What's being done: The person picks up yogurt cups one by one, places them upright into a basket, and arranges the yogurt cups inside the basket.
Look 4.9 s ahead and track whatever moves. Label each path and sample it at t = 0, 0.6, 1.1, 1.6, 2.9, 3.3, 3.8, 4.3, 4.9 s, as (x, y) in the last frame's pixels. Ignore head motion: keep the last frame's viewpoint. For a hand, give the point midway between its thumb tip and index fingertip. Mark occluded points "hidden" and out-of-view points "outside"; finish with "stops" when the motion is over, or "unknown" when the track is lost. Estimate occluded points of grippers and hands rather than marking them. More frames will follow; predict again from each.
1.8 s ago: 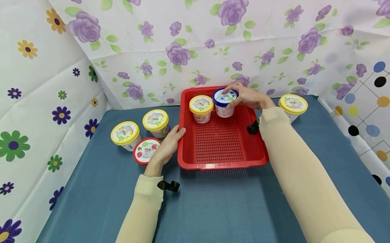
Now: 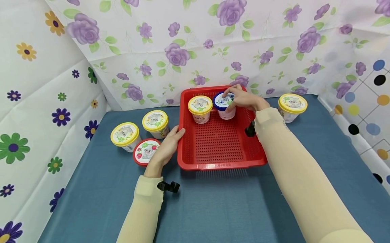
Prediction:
right hand: (222, 104) (221, 105) (222, 106) (222, 106) (238, 85) (253, 84) (267, 83) (275, 85) (288, 93)

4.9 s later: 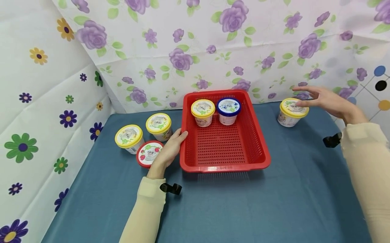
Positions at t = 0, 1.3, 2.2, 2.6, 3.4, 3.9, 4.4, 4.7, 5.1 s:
yogurt cup with yellow lid: (292, 112) (292, 111) (292, 110) (292, 107) (291, 102) (291, 100) (289, 97) (284, 95) (280, 94)
right hand: (289, 97) (288, 110) (289, 109) (288, 105) (287, 101) (286, 99) (284, 96) (281, 95) (278, 93)

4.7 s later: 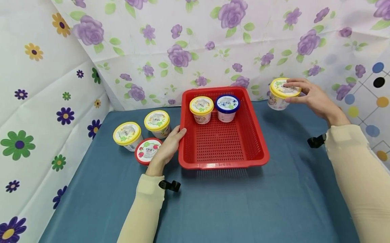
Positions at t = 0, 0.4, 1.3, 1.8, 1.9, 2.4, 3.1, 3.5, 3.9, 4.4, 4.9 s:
yogurt cup with yellow lid: (283, 92) (280, 91) (270, 86) (261, 85) (259, 85) (245, 86) (226, 89) (218, 92) (209, 95) (205, 102) (202, 108)
right hand: (280, 92) (277, 90) (268, 85) (259, 85) (257, 85) (244, 86) (225, 89) (217, 92) (208, 95) (204, 100) (202, 107)

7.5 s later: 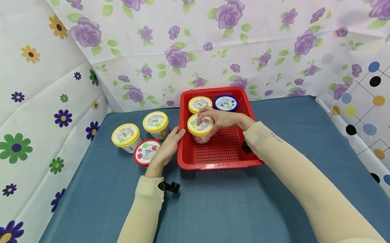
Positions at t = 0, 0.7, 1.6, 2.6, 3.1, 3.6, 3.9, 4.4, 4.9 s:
right hand: (200, 130) (201, 130) (201, 129) (210, 117) (220, 114) (233, 113) (236, 112) (245, 110) (249, 112)

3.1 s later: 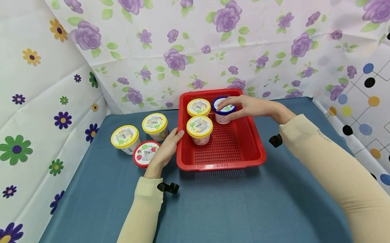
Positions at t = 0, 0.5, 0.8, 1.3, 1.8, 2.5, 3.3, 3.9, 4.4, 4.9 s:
left hand: (183, 129) (183, 129) (183, 129) (183, 129) (183, 129) (182, 129) (183, 129) (177, 125) (176, 124) (172, 122)
right hand: (219, 115) (231, 114) (235, 113) (243, 111) (247, 113) (252, 115) (253, 121) stops

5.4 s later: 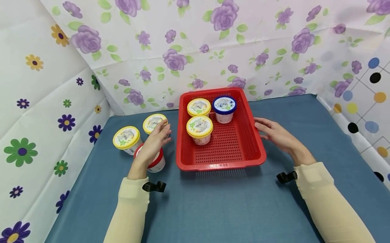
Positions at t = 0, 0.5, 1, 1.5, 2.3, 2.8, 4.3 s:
left hand: (167, 122) (161, 121) (157, 121) (152, 124) (148, 144) (147, 151) (148, 156)

